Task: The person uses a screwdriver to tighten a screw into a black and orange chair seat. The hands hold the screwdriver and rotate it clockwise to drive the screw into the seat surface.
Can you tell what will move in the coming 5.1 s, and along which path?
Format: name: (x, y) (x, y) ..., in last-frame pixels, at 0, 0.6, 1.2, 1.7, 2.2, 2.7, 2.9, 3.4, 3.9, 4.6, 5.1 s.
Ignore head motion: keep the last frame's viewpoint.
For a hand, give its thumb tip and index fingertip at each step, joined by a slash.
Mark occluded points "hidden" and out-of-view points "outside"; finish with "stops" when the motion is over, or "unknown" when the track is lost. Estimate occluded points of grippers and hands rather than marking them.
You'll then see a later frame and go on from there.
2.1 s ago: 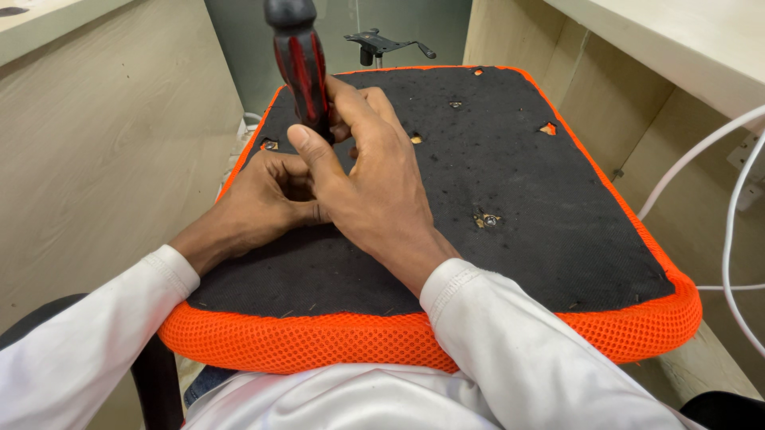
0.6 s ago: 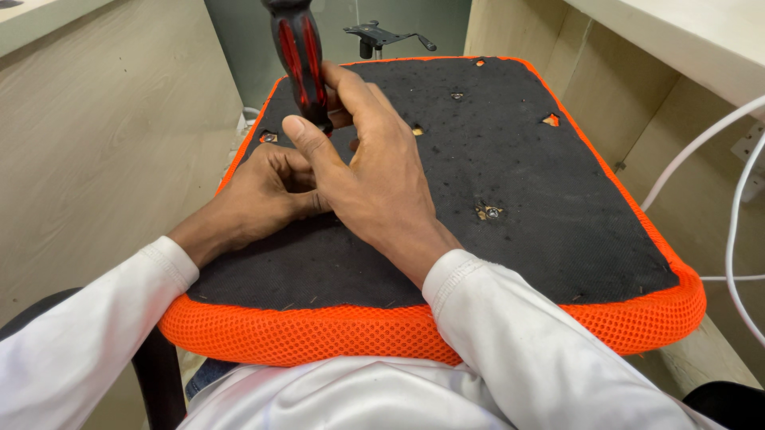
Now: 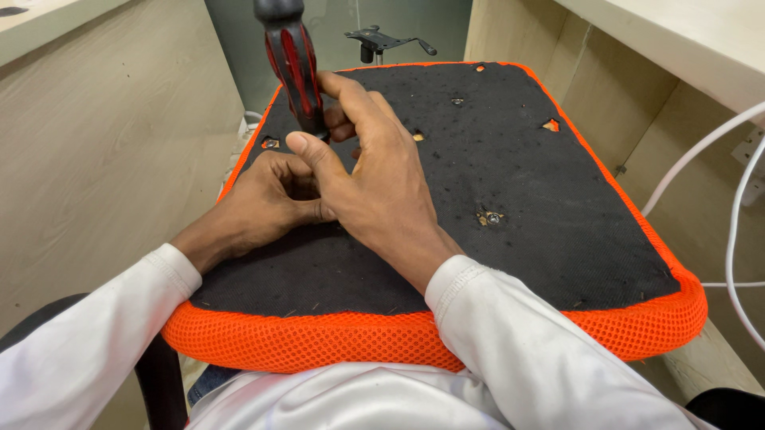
black and red screwdriver: (299, 81) (308, 82) (306, 79) (315, 77) (296, 77) (307, 78) (306, 79) (304, 79) (313, 75) (311, 78) (300, 77)
left hand: (339, 208)/(340, 201) (338, 209)/(343, 199) (338, 207)/(343, 199) (337, 198)/(342, 192) (329, 189)/(333, 182) (334, 194)/(346, 187) (337, 199)/(338, 193) (337, 202)/(344, 196) stops
right hand: (295, 140)/(315, 76) (300, 136)/(321, 71) (300, 136)/(320, 70) (300, 132)/(328, 65) (293, 134)/(316, 77) (306, 127)/(324, 65) (293, 130)/(316, 76) (298, 125)/(317, 71) (305, 122)/(328, 57) (298, 122)/(321, 61) (302, 126)/(318, 63)

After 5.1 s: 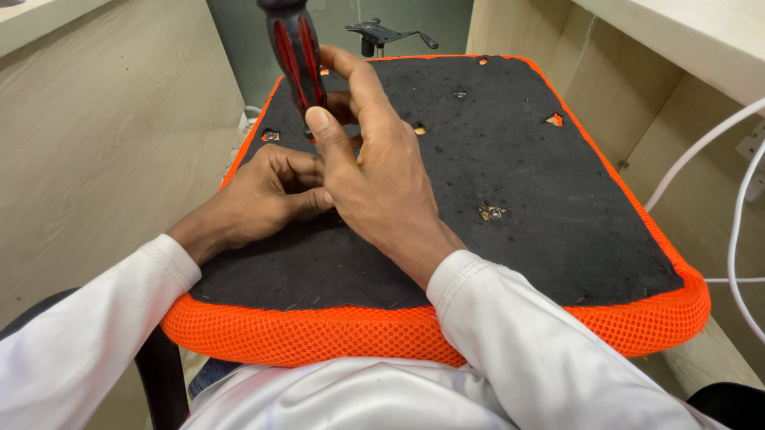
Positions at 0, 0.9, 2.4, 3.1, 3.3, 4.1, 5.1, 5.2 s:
black and red screwdriver: (302, 69) (313, 76) (331, 69) (312, 72) (316, 73) (329, 68) (310, 74) (305, 72)
right hand: (305, 118)/(320, 54) (288, 129)/(320, 68) (315, 114)/(333, 58) (304, 121)/(328, 56) (303, 128)/(324, 67) (311, 120)/(340, 51) (303, 125)/(328, 54) (303, 123)/(325, 57)

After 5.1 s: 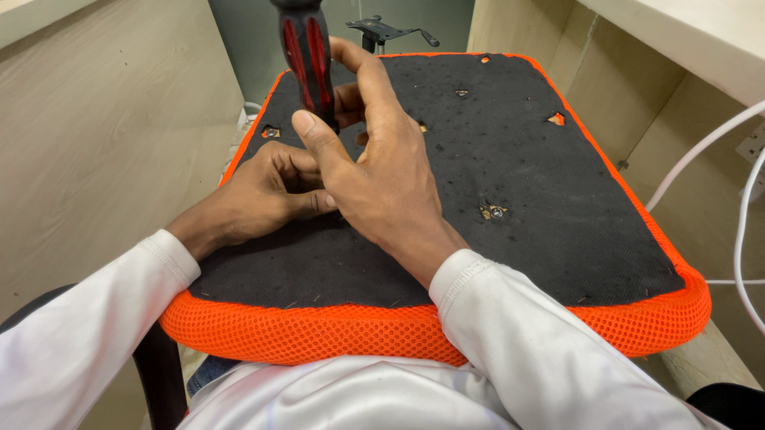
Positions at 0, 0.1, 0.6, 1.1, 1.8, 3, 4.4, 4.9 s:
right hand: (303, 122)/(329, 50) (304, 120)/(326, 54) (299, 124)/(325, 56) (294, 127)/(320, 62) (289, 123)/(322, 64) (292, 124)/(320, 62) (295, 118)/(317, 70) (309, 107)/(330, 52)

